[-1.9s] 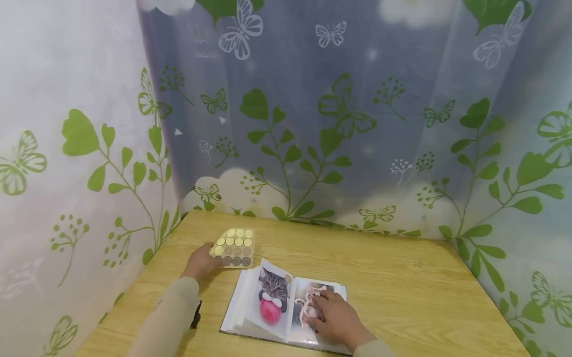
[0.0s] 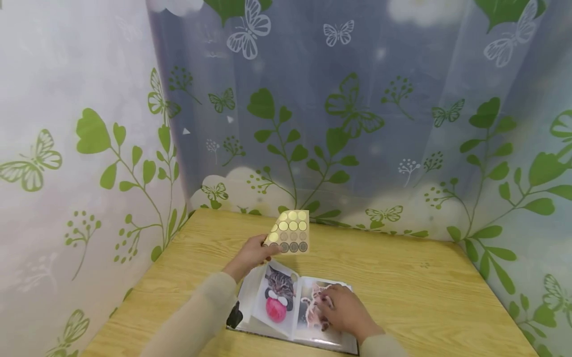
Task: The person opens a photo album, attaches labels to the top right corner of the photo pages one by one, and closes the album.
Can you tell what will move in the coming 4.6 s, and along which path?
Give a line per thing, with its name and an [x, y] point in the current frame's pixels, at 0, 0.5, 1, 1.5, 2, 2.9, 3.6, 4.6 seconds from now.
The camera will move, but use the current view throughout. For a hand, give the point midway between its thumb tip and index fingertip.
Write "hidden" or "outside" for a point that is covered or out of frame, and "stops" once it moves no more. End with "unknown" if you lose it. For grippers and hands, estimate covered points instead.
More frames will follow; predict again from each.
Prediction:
sheet of round gold stickers: [290, 232] [307, 245] [314, 252] [316, 247] [311, 246] stops
left hand: [282, 242] [295, 253] [292, 246] [291, 240] [302, 247] [305, 253] [307, 259] [306, 258]
right hand: [318, 294] [324, 259] [332, 253] [335, 252] [328, 255] [311, 251] [311, 253] [316, 254]

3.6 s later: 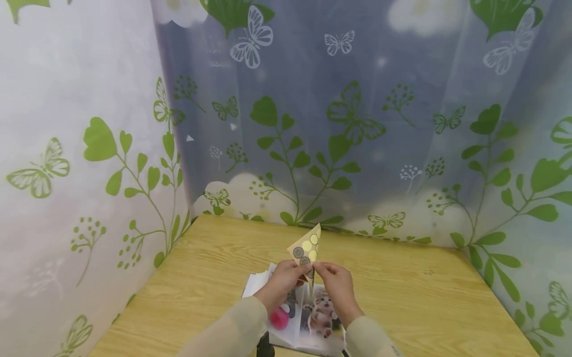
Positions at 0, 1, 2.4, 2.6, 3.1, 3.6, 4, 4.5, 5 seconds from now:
sheet of round gold stickers: [307, 250] [311, 251] [272, 248] [259, 248] [242, 257] stops
single round gold sticker: hidden [314, 271] [330, 276] [330, 276] [334, 277] [337, 277] [339, 278] [342, 278] [343, 280]
left hand: [309, 264] [309, 263] [269, 250] [257, 249] [236, 258] [242, 259] [260, 249] [291, 259] [314, 307]
right hand: [314, 259] [318, 260] [331, 272] [331, 273] [335, 274] [338, 274] stops

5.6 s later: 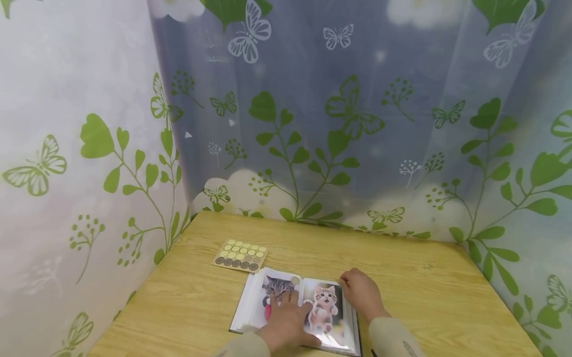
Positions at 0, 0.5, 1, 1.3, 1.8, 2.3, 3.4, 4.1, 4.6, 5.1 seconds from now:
single round gold sticker: [341, 279] [335, 287] [334, 289] [334, 290] hidden hidden hidden [334, 291] stops
right hand: [337, 277] [333, 286] [330, 291] [330, 294] [326, 290] [322, 288] [326, 298] [331, 295] [326, 290] [322, 292]

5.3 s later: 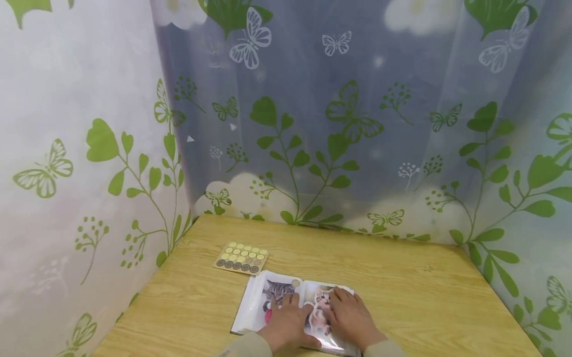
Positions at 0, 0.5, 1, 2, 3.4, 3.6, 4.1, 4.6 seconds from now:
left hand: [315, 317] [315, 317] [315, 317] [315, 317] [314, 314] [314, 313] [317, 316] [326, 322]
right hand: [324, 295] [329, 298] [330, 298] [332, 297] [331, 298] [333, 297] [342, 296] [348, 294]

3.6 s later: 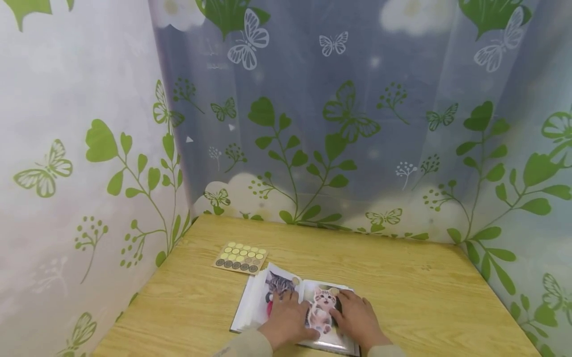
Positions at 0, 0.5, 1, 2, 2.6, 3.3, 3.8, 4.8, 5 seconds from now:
left hand: [312, 312] [316, 314] [325, 320] [321, 322] [315, 314] [294, 294] [271, 295] [263, 305] [262, 305]
right hand: [332, 295] [341, 294] [346, 293] [344, 295] [339, 295] stops

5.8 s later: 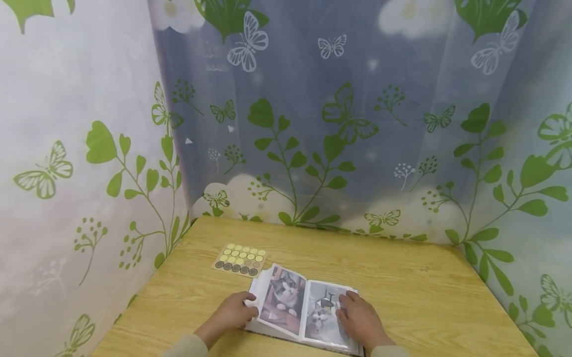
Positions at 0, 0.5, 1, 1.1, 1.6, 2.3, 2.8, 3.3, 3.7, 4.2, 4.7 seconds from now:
sheet of round gold stickers: [240, 260] [240, 260] [240, 260] [240, 260] [240, 260] [240, 260] [240, 260] [240, 260] [242, 259] [242, 252] [258, 245]
left hand: [258, 300] [256, 296] [243, 283] [240, 281] [231, 264] [232, 257] [235, 260] [236, 261] [237, 260] [238, 250] [250, 245]
right hand: [337, 298] [327, 295] [302, 302] [298, 303] [290, 308] [290, 309] [290, 309] [290, 310] [290, 309] [290, 309] [291, 304]

